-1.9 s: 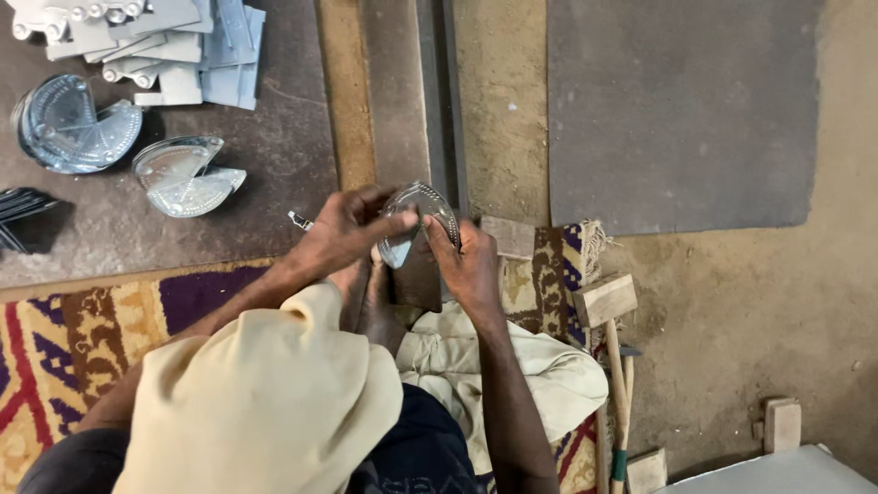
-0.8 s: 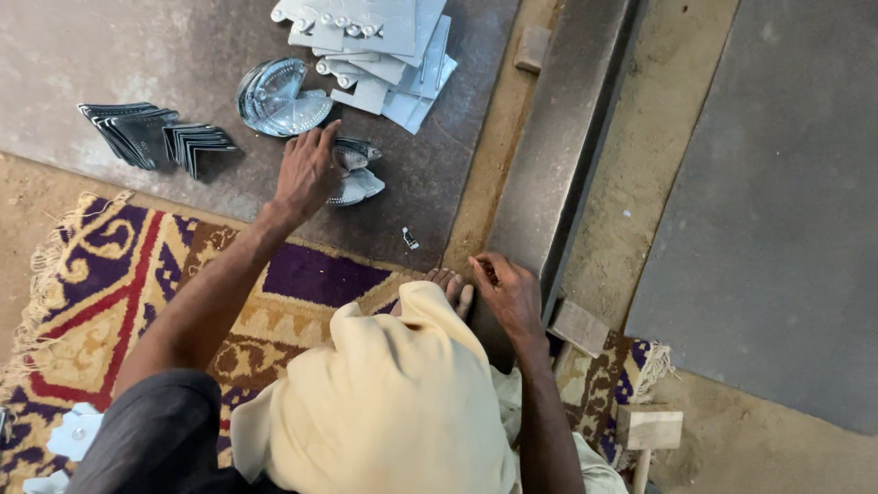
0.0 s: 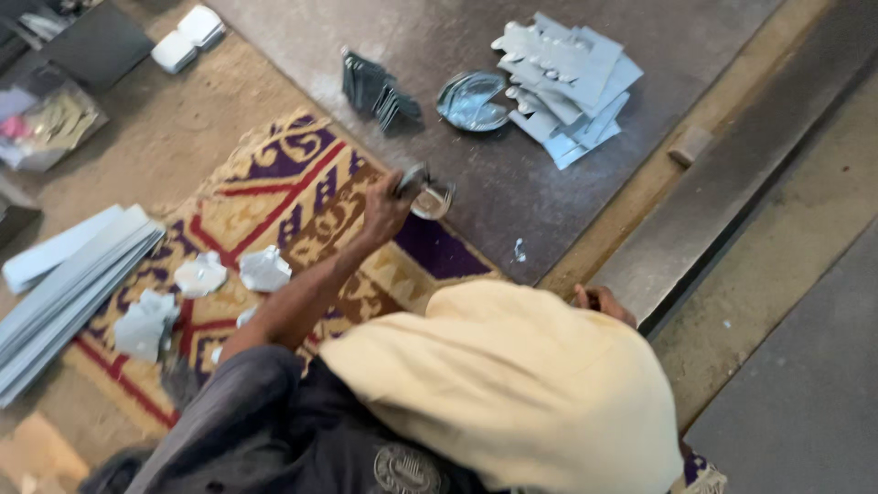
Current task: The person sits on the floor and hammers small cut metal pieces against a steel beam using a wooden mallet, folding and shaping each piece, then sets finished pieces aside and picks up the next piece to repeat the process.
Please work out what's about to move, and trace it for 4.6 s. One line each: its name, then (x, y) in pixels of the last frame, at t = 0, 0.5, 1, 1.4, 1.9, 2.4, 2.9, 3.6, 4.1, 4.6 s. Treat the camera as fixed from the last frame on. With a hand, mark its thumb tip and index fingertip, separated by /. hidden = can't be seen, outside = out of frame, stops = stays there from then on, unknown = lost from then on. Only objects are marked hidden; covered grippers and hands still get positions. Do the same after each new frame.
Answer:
stack of notched round metal pieces: (425, 195) (247, 173) (246, 188) stops
thick stack of notched round metal pieces: (473, 103) (473, 103) (473, 103) (482, 105) (482, 162) (314, 145) (313, 148) (317, 154) stops
stack of flat angular metal blanks: (265, 269) (265, 269) (265, 269) (265, 269) (265, 269) (265, 269) (265, 269) (265, 269) (279, 274) (282, 276)
left hand: (424, 185)/(413, 177) (238, 168)/(221, 156) (369, 107)/(331, 59) (490, 96)/(479, 57) (473, 156)/(465, 149) (297, 127)/(297, 146) (316, 160)/(296, 163) (246, 241)/(226, 228) (286, 282)/(272, 241) (286, 288)/(286, 257)
right hand: (576, 286)/(588, 291) (575, 279)/(588, 284) (574, 294)/(582, 299) (586, 293)/(594, 294) (587, 294)/(594, 296) (582, 289)/(590, 296) (577, 305)/(584, 310) (581, 297)/(589, 301) (587, 297)/(594, 301) (580, 300)/(587, 304)

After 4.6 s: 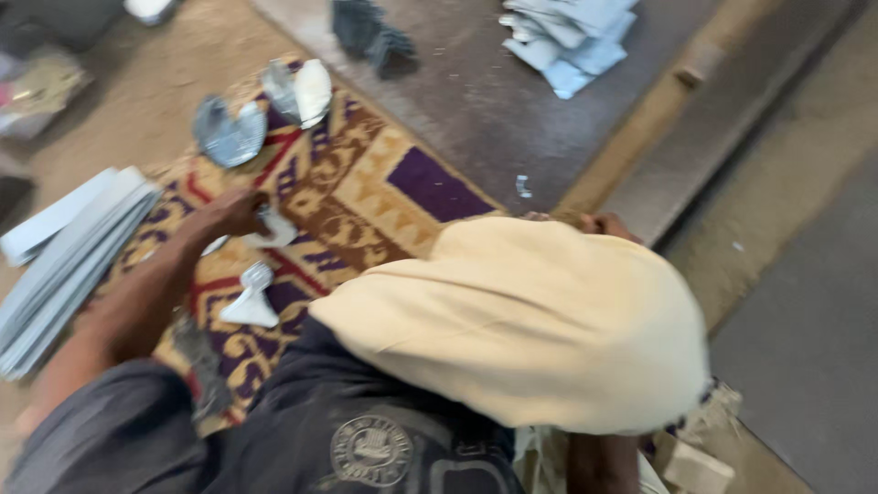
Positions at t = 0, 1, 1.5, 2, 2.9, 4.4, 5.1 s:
stack of flat angular metal blanks: (272, 228) (555, 131) (550, 137) (551, 136) (553, 128) stops
angular metal blank: hidden hidden hidden hidden hidden (577, 179) (567, 150)
small angular sheet metal piece: hidden hidden hidden hidden (578, 154) (594, 182) (597, 175)
left hand: (278, 242)/(275, 210) (548, 137)/(544, 90) (540, 164)/(534, 123) (544, 159)/(534, 115) (567, 167)/(564, 154) (587, 164)/(574, 172) (574, 146)/(571, 135)
right hand: (580, 227)/(587, 232) (592, 224)/(599, 224) (590, 224)/(598, 224) (586, 213)/(592, 210) (548, 180)/(597, 150) (571, 192)/(597, 172) (567, 190)/(620, 169)

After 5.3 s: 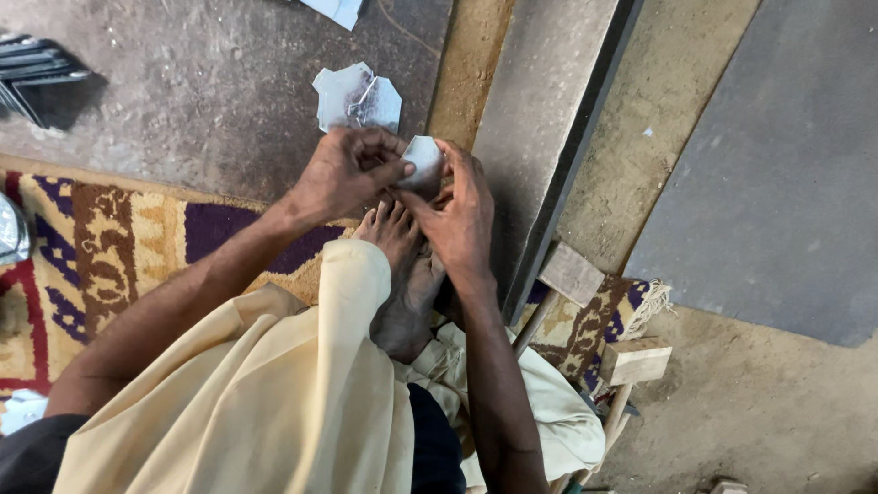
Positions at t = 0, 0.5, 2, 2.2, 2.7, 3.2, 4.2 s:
angular metal blank: hidden hidden (401, 134) (411, 125) (421, 150) stops
small angular sheet metal piece: (420, 163) (415, 170) (440, 174) (440, 174) (461, 178) (506, 168) (549, 59)
wooden mallet: (571, 274) (571, 274) (571, 274) (571, 274) (571, 274) (571, 274) (626, 188)
left hand: (410, 167)/(411, 154) (405, 172)/(407, 164) (392, 152)/(387, 141) (399, 136)/(391, 117) (445, 186)/(445, 159) (498, 161)/(484, 164) (556, 49)/(548, 54)
right hand: (401, 193)/(441, 142) (408, 206)/(442, 145) (419, 203)/(453, 158) (419, 204)/(453, 161) (427, 215)/(495, 151) (478, 244)/(563, 195) (567, 287)/(546, 311)

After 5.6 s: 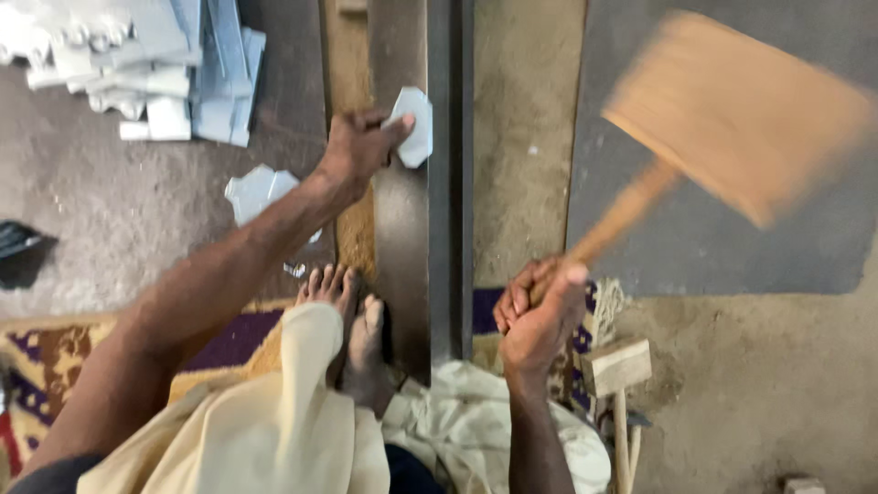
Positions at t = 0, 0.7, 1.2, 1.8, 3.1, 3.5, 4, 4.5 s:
wooden mallet: (734, 119) (633, 103) (494, 123) (680, 111) (485, 132) (500, 154) (475, 152) (507, 169)
left hand: (411, 118)/(412, 133) (415, 123)/(411, 139) (416, 120)/(409, 138) (413, 116)/(400, 139) (412, 124)/(405, 139) (412, 127)/(409, 119) (408, 126)/(398, 110) (410, 118)/(408, 123)
right hand: (559, 274)/(518, 279) (535, 241)/(500, 259) (487, 232)/(469, 265) (583, 251)/(545, 265) (488, 242)/(469, 277) (491, 279)/(473, 310) (474, 286)/(464, 292) (488, 281)/(474, 309)

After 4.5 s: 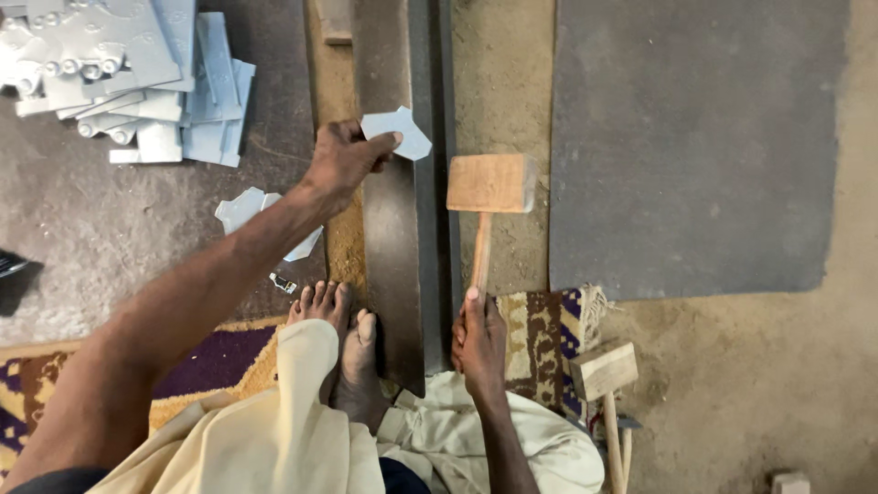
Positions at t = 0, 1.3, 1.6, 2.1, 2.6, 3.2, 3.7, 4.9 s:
wooden mallet: (490, 184) (679, 142) (518, 140) (719, 158) (465, 140) (478, 137) (485, 188) (518, 95)
right hand: (477, 292)/(465, 320) (549, 312)/(510, 316) (498, 271)/(482, 305) (564, 270)/(520, 279) (474, 248)/(467, 289) (474, 252)/(450, 277) (471, 293)/(460, 319) (505, 227)/(487, 256)

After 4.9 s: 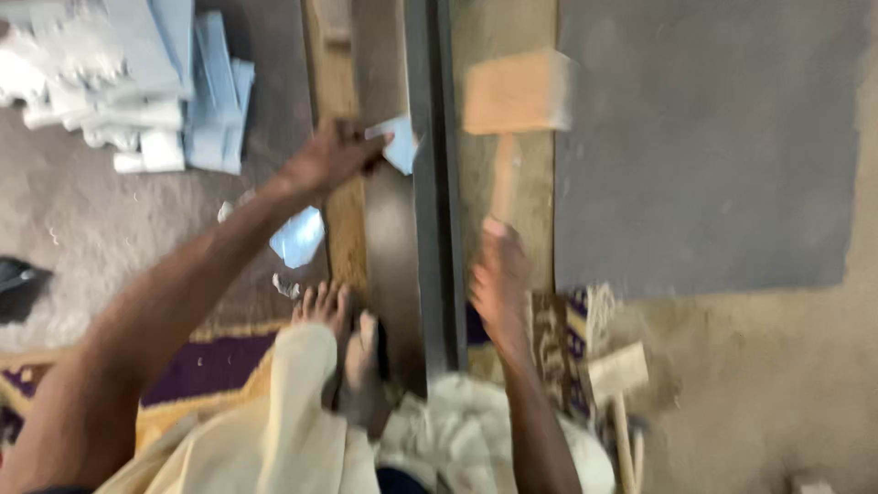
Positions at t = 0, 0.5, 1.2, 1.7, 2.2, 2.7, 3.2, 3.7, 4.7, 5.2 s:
small angular sheet metal piece: (397, 143) (401, 147) (396, 147) (397, 156) (397, 156) (401, 123) (395, 139) (392, 141) (143, 202) (139, 206)
wooden mallet: (516, 93) (504, 124) (483, 132) (629, 135) (465, 142) (480, 165) (657, 154) (526, 130) (513, 232) (512, 232)
left hand: (392, 137)/(388, 152) (392, 142)/(393, 153) (392, 142)/(395, 158) (394, 156)/(387, 172) (395, 153)/(387, 140) (390, 127)/(387, 131) (391, 138)/(382, 151) (392, 137)/(382, 148) (214, 216)/(193, 197) (308, 242)/(277, 200)
right hand: (505, 228)/(487, 257) (498, 237)/(482, 268) (483, 245)/(471, 280) (557, 249)/(522, 256) (484, 255)/(469, 287) (471, 271)/(460, 292) (527, 267)/(488, 273) (502, 239)/(480, 264) (487, 317)/(492, 336) (487, 317)/(492, 335)

